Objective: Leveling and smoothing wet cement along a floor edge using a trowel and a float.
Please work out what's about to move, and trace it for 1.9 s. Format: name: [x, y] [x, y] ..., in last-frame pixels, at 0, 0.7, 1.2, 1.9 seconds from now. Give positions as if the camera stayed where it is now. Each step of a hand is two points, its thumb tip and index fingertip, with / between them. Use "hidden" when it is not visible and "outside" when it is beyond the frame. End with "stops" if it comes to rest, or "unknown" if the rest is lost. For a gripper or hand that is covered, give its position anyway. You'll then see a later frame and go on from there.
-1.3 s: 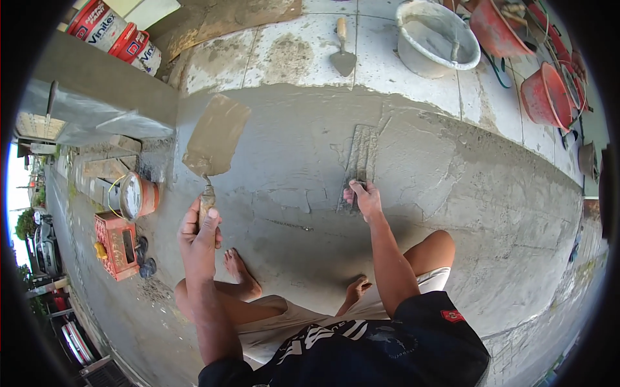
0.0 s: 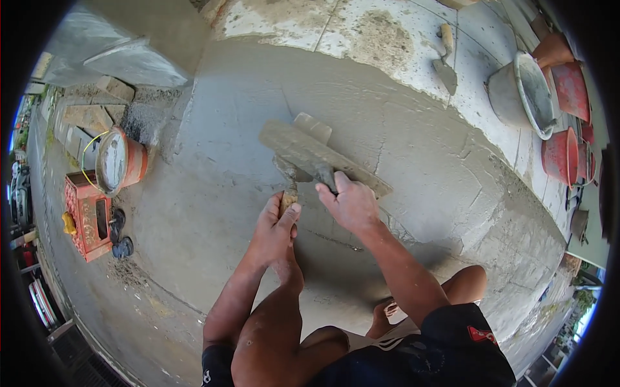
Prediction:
wooden-handled steel trowel: [294, 169] [322, 198] [245, 191] [237, 191]
long rectangular cement float: [324, 161] [376, 136] [408, 168] [327, 128]
left hand: [295, 204]/[295, 199] [283, 213]/[313, 232] [227, 219]/[252, 219] [221, 223]/[246, 221]
right hand: [321, 187]/[338, 187] [367, 157]/[373, 173] [406, 173]/[402, 177] [309, 136]/[317, 146]

